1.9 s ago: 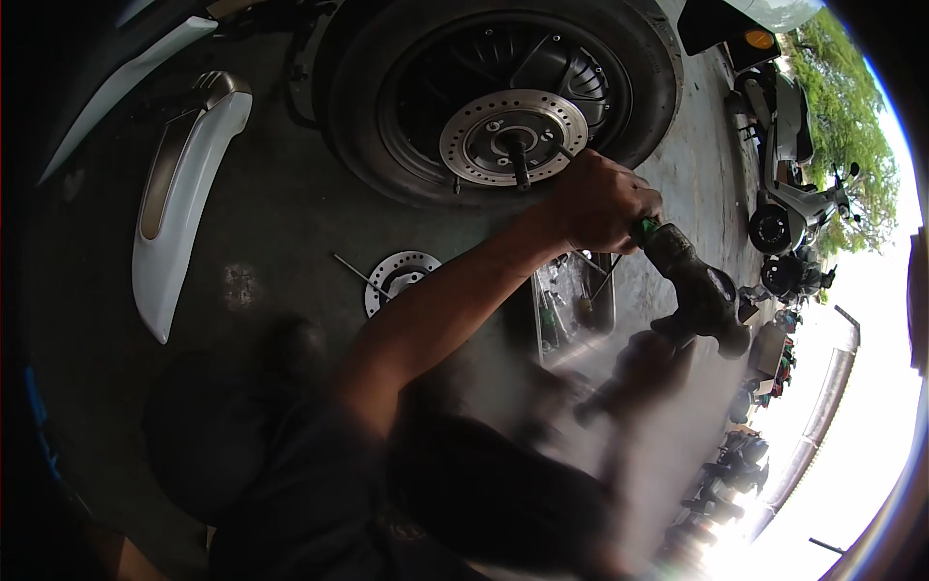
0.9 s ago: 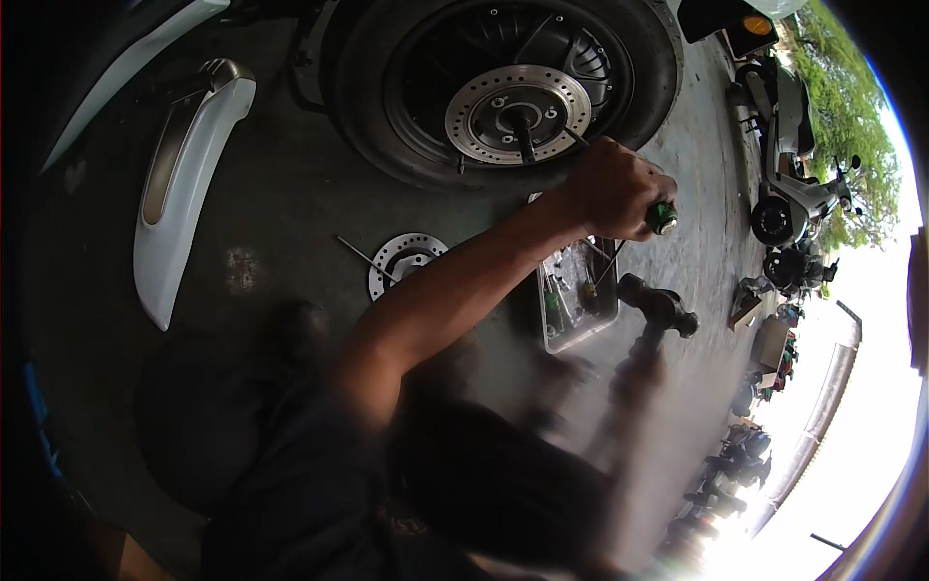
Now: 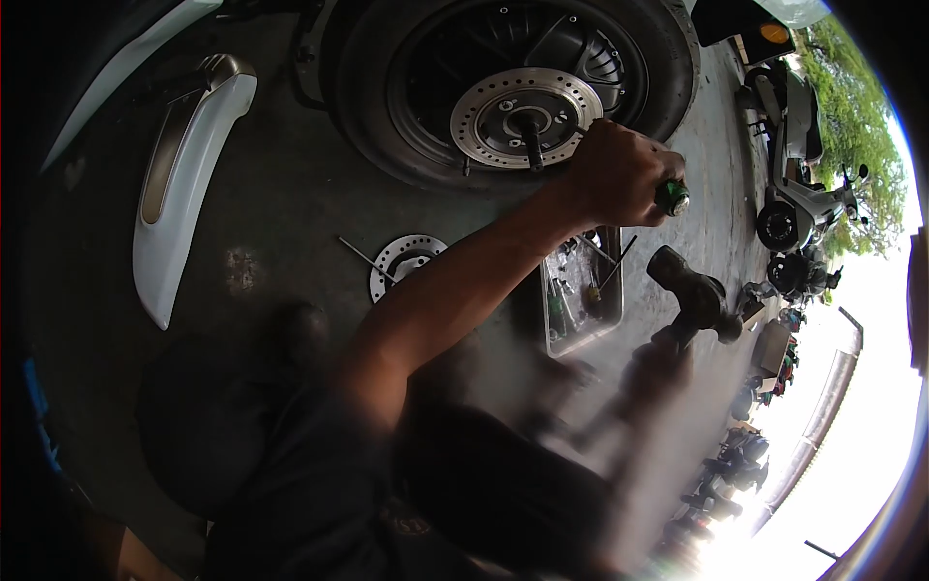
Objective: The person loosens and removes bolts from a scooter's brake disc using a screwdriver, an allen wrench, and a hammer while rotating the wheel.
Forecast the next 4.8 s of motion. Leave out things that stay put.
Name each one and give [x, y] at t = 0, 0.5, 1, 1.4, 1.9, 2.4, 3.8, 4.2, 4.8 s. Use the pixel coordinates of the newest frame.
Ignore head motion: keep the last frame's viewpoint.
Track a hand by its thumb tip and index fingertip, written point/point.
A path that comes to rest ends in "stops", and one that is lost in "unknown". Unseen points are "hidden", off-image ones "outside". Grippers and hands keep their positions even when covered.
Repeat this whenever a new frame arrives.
ball-peen hammer: [679, 328] [814, 398] [632, 359] [571, 384] [711, 364] [825, 490] [749, 346] [836, 498] [588, 374]
left hand: [664, 191]/[659, 188] [669, 191]/[662, 185] [683, 192]/[678, 187] [677, 187]/[669, 185] stops
right hand: [665, 334]/[650, 341] [814, 403]/[797, 371] [606, 359]/[613, 351] [579, 389]/[569, 393] [711, 379]/[678, 357] unknown

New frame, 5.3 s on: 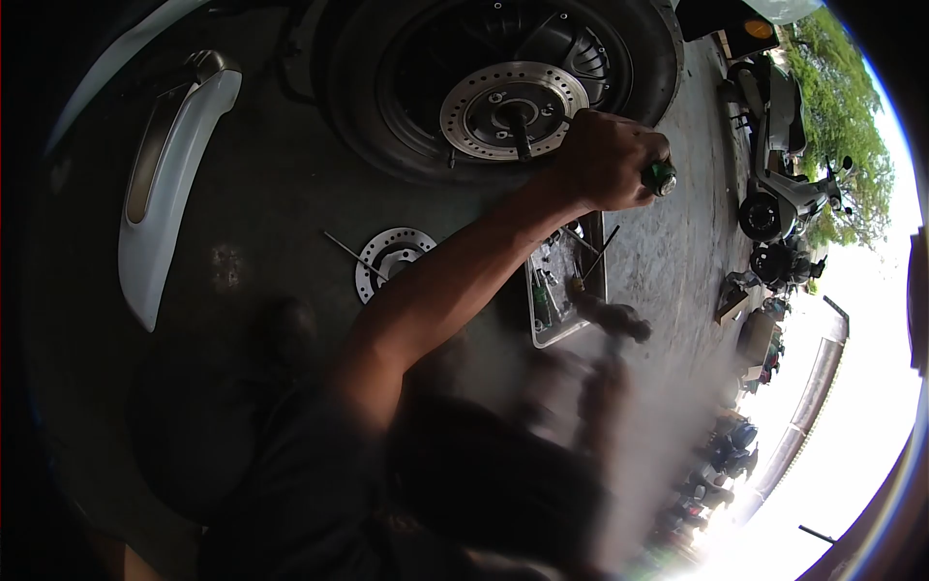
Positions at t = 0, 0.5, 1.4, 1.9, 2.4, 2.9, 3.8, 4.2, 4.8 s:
green-handled screwdriver: [624, 155] [620, 154] [615, 138] [617, 138] [635, 163] [565, 302] [560, 289] stops
ball-peen hammer: [610, 341] [712, 301] [725, 267] [831, 352] [701, 330] [526, 375] [521, 352] [521, 352] hidden
long silver allen wrench: [356, 257] [356, 257] [356, 257] [356, 257] [356, 257] [356, 257] [382, 270] [458, 243] [529, 97]
left hand: [659, 169]/[650, 166] [651, 170]/[644, 166] [647, 151]/[633, 143] [638, 139]/[629, 135] [659, 172]/[647, 171] [576, 305]/[573, 291] [328, 262]/[348, 240] [377, 244]/[372, 228] [537, 73]/[527, 58]
right hand: [605, 355]/[592, 372] [716, 304]/[694, 315] [717, 271]/[702, 280] [855, 421]/[840, 395] [701, 317]/[702, 329] [507, 377]/[517, 373] [395, 297]/[398, 288] [468, 267]/[475, 256] [542, 133]/[561, 134]

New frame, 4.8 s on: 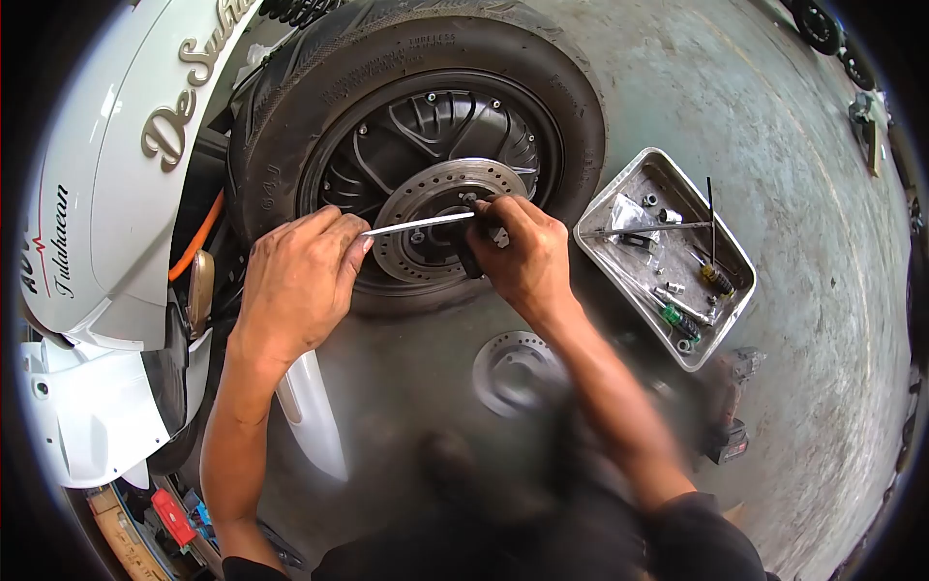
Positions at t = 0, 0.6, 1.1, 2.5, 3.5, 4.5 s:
ball-peen hammer: hidden hidden [640, 421] [537, 301] [516, 293] [535, 343]
long silver allen wrench: [418, 224] [430, 222] [431, 223] [432, 223] [428, 222] [438, 256]
left hand: [365, 240]/[358, 226] [388, 225]/[384, 222] [387, 232]/[383, 226] [387, 229]/[386, 226] [387, 221]/[363, 236] [415, 280]/[409, 278]
right hand: [472, 230]/[484, 215] [485, 234]/[486, 211] [637, 434]/[655, 416] [521, 309]/[528, 277] [506, 308]/[519, 278] [532, 351]/[538, 345]

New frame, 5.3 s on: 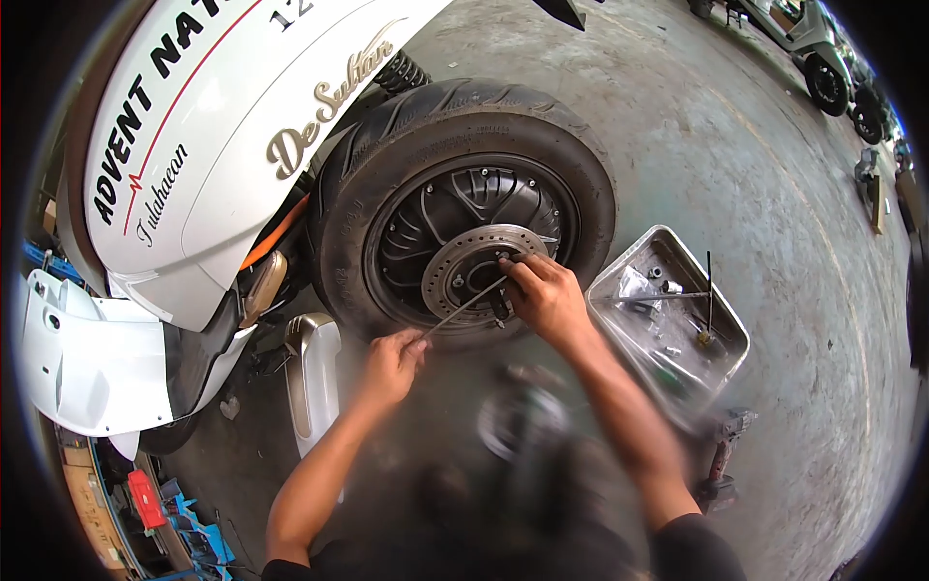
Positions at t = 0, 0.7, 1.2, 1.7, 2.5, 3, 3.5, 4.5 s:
long silver allen wrench: [464, 306] [464, 312] [459, 305] [456, 305] [448, 303] [475, 231] [509, 223] [443, 307]
left hand: [422, 340]/[425, 343] [419, 355]/[423, 360] [418, 348]/[420, 358] [414, 336]/[413, 345] [397, 316]/[396, 316] [442, 190]/[439, 187] [533, 150]/[527, 154] [386, 317]/[397, 340]
right hand: [509, 282]/[503, 263] [514, 281]/[508, 260] [511, 285]/[507, 268] [510, 288]/[506, 270] [502, 300]/[502, 289] [498, 279]/[512, 272] [499, 272]/[510, 274] [508, 297]/[508, 285]

